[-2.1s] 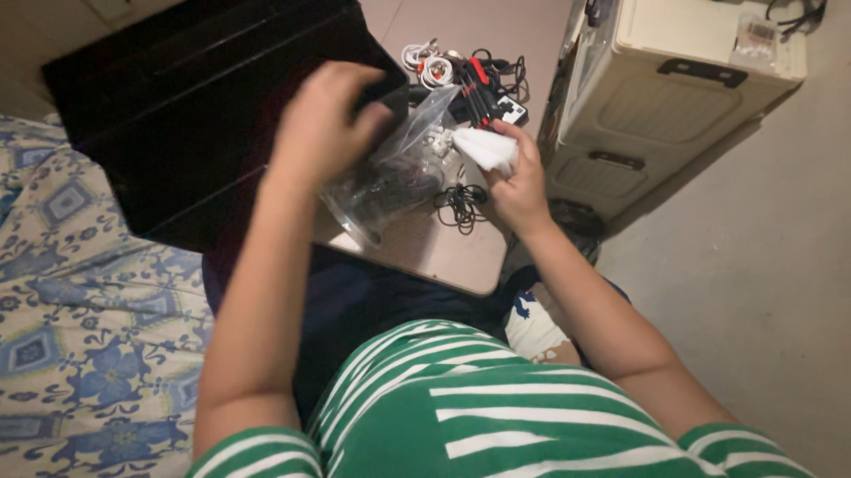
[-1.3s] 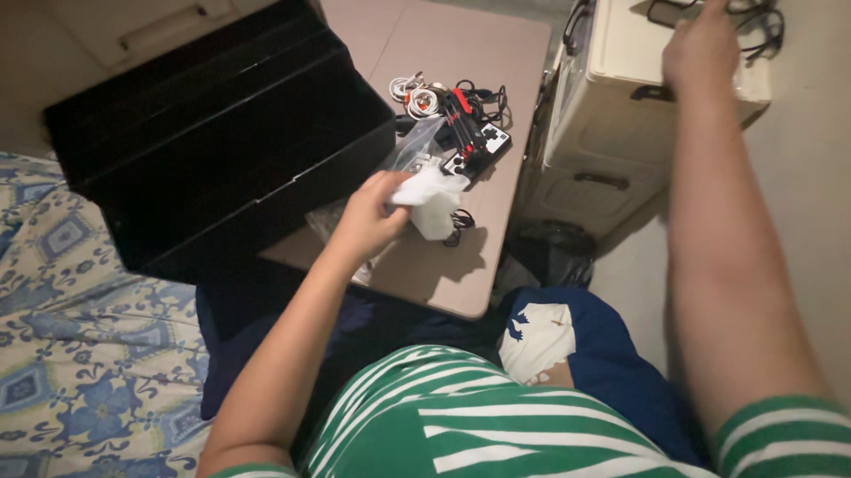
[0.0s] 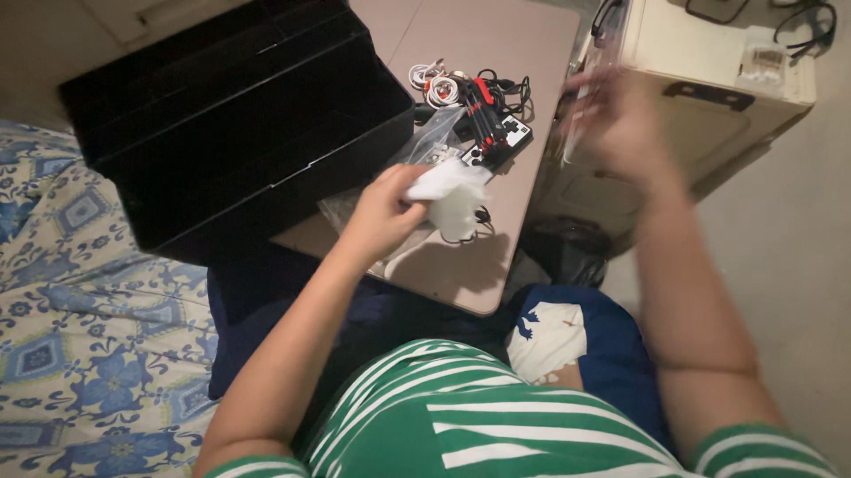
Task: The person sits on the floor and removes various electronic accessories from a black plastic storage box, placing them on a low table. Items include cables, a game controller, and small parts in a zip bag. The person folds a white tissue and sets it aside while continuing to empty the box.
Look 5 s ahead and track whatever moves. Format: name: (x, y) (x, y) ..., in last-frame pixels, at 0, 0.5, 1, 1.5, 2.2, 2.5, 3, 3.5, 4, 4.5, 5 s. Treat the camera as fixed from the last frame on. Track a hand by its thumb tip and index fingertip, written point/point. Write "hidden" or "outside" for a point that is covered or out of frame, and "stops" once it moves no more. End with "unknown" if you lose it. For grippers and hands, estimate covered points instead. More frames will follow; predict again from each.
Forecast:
white tissue: (449, 197) (503, 160) (498, 175) (494, 177) (492, 175) (491, 176) (494, 172) (493, 173) (498, 171) (545, 139) (543, 143)
black plastic storage box: (237, 130) (237, 130) (249, 125) (244, 128) (243, 129) (237, 125) (259, 122) (250, 134) (244, 132) (238, 123) (238, 123)
left hand: (424, 202)/(433, 173) (266, 150)/(251, 114) (262, 206)/(261, 199) (352, 140)/(344, 90) (334, 153)/(327, 138) (294, 155)/(274, 144) (201, 192)/(199, 187) (315, 194)/(304, 168) (304, 174)/(296, 149) (436, 245)/(443, 220) (478, 237)/(487, 208)
right hand: (609, 70)/(585, 75) (495, 161)/(498, 151) (489, 181)/(489, 174) (485, 185)/(489, 174) (484, 185)/(488, 173) (484, 184)/(488, 172) (486, 182)/(488, 176) (486, 180)/(491, 171) (491, 177)/(493, 166) (544, 144)/(541, 134) (538, 148)/(539, 138)

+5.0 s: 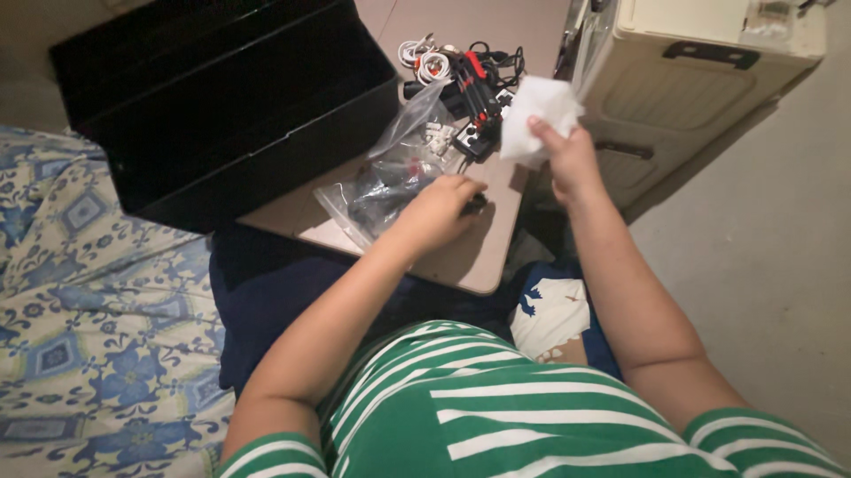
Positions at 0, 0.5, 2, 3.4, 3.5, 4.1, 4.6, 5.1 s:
white tissue: (539, 117) (545, 116) (408, 178) (433, 200) (433, 200) (418, 201) stops
black USB cable: (511, 69) (527, 72) (519, 88) (487, 153) (487, 151) (467, 160) (466, 158) (483, 152)
thin black bundled controller cord: (473, 202) (443, 224) (447, 232) stops
left hand: (475, 215)/(484, 185) (439, 231)/(448, 220) (388, 183)/(385, 163) (456, 164)/(453, 161) (456, 163)/(453, 161) (440, 163)/(435, 158) (434, 164)/(436, 157) (433, 161)/(442, 146)
right hand: (533, 121)/(534, 112) (539, 126)/(540, 119) (504, 106)/(515, 77) (512, 135)/(497, 125) (512, 135)/(503, 121) (497, 159)/(492, 129) (496, 155)/(499, 136) (553, 112)/(552, 107)

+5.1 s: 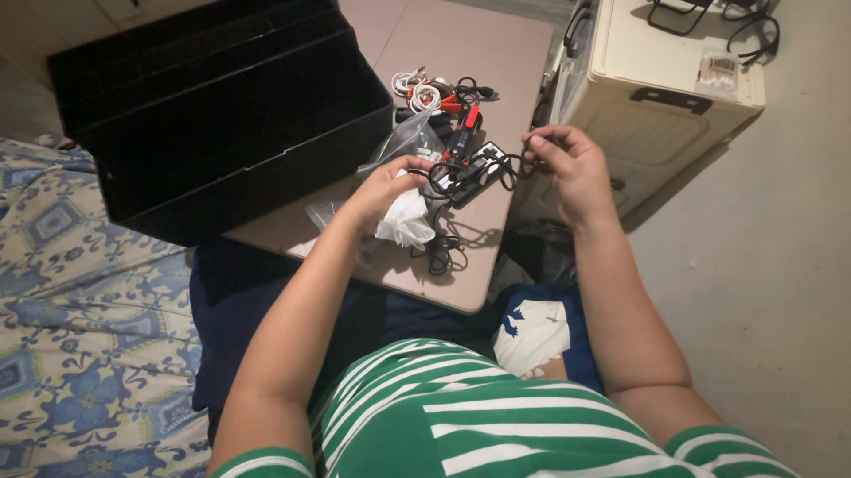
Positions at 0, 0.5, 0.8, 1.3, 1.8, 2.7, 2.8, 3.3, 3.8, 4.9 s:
white tissue: (404, 216) (403, 213) (404, 217) (409, 219) (410, 223) (405, 220) (405, 219) (405, 216) (424, 222) (453, 197)
black USB cable: (472, 174) (473, 208) (442, 193) (466, 192) (447, 201) (479, 210) (487, 198) (465, 224) (455, 199) (400, 164)
left hand: (424, 181)/(432, 167) (416, 178)/(425, 159) (418, 183)/(430, 161) (428, 187)/(434, 160) (431, 192)/(431, 180) (418, 183)/(416, 176) (419, 183)/(417, 176) (416, 178)/(413, 171) (437, 179)/(438, 173) (430, 153)/(440, 152)
right hand: (539, 140)/(538, 135) (514, 152)/(518, 143) (451, 205)/(452, 181) (470, 183)/(473, 179) (455, 199)/(452, 189) (548, 130)/(544, 130) (572, 122)/(567, 121) (515, 166)/(508, 157) (465, 202)/(457, 191) (449, 211)/(457, 176)

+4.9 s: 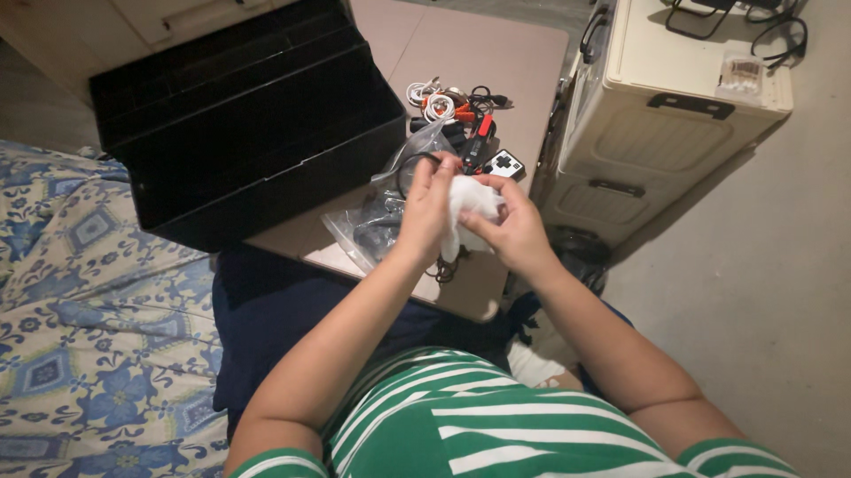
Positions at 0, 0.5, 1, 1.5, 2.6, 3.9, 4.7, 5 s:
white tissue: (468, 206) (471, 224) (504, 181) (493, 199) (551, 171) (490, 199) (576, 149) (488, 206)
black USB cable: (416, 173) (421, 169) (460, 175) (453, 184) (512, 226) (464, 248) (479, 242) (470, 260)
left hand: (446, 162)/(456, 162) (449, 165)/(463, 184) (478, 182)/(486, 212) (481, 206)/(484, 211) (508, 244)/(492, 251) (432, 159)/(456, 156) (468, 203)/(470, 172) (462, 180)/(460, 167)
right hand: (463, 220)/(473, 185) (472, 221)/(470, 206) (507, 187)/(502, 168) (501, 185)/(479, 183) (564, 153)/(544, 146) (498, 199)/(492, 190) (582, 140)/(572, 140) (467, 223)/(468, 215)

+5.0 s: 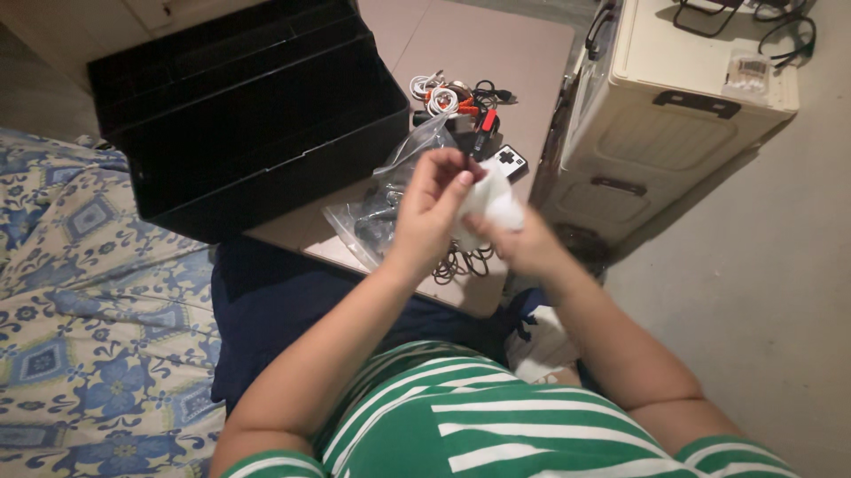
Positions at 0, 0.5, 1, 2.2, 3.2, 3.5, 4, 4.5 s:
white tissue: (489, 202) (491, 208) (485, 219) (486, 216) (485, 218) (487, 218) (483, 225) (572, 164)
black USB cable: (471, 256) (467, 158) (452, 186) (452, 225) (458, 214) (451, 217) (448, 244) (409, 233)
left hand: (464, 175)/(463, 162) (470, 184)/(469, 166) (439, 168)/(442, 150) (457, 229)/(460, 221) (454, 220)/(464, 198) (451, 213)/(455, 200) (452, 228)/(464, 215) (404, 219)/(409, 209)
right hand: (468, 219)/(470, 211) (473, 231)/(470, 203) (475, 217)/(463, 220) (480, 230)/(486, 206) (472, 233)/(478, 206) (477, 232)/(482, 211) (473, 245)/(470, 222) (555, 164)/(556, 148)

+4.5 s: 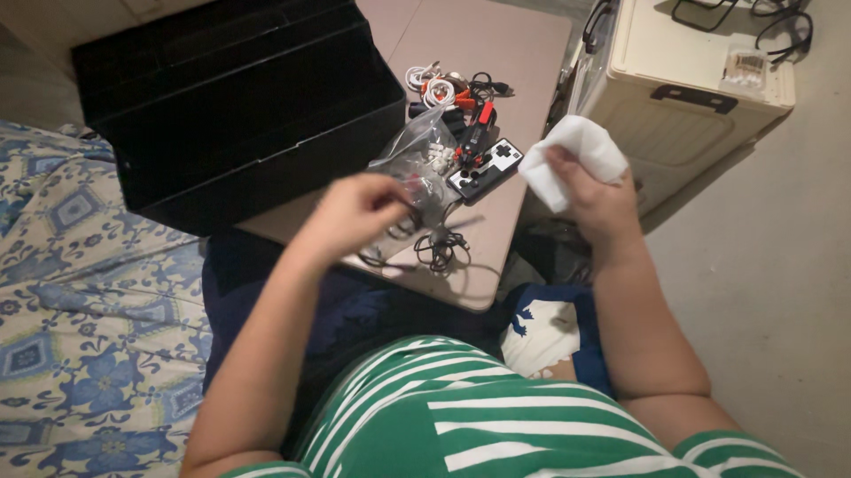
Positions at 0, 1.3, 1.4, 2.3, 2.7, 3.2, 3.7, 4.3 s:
white tissue: (572, 157) (592, 145) (601, 142) (624, 173) (579, 152) (499, 216) (523, 203) (505, 200)
black USB cable: (406, 226) (391, 132) (391, 129) (362, 160) (455, 219) (464, 253) (388, 142) (462, 238)
left hand: (400, 211)/(406, 201) (307, 135)/(313, 139) (299, 134)/(306, 140) (164, 124)/(176, 134) (434, 173)/(438, 157) (473, 190)/(474, 177) (288, 120)/(294, 127) (466, 181)/(472, 137)
right hand: (555, 157)/(556, 141) (575, 138)/(578, 124) (586, 136)/(590, 123) (612, 180)/(606, 163) (568, 155)/(566, 128) (493, 211)/(484, 205) (515, 201)/(509, 188) (502, 198)/(497, 184)

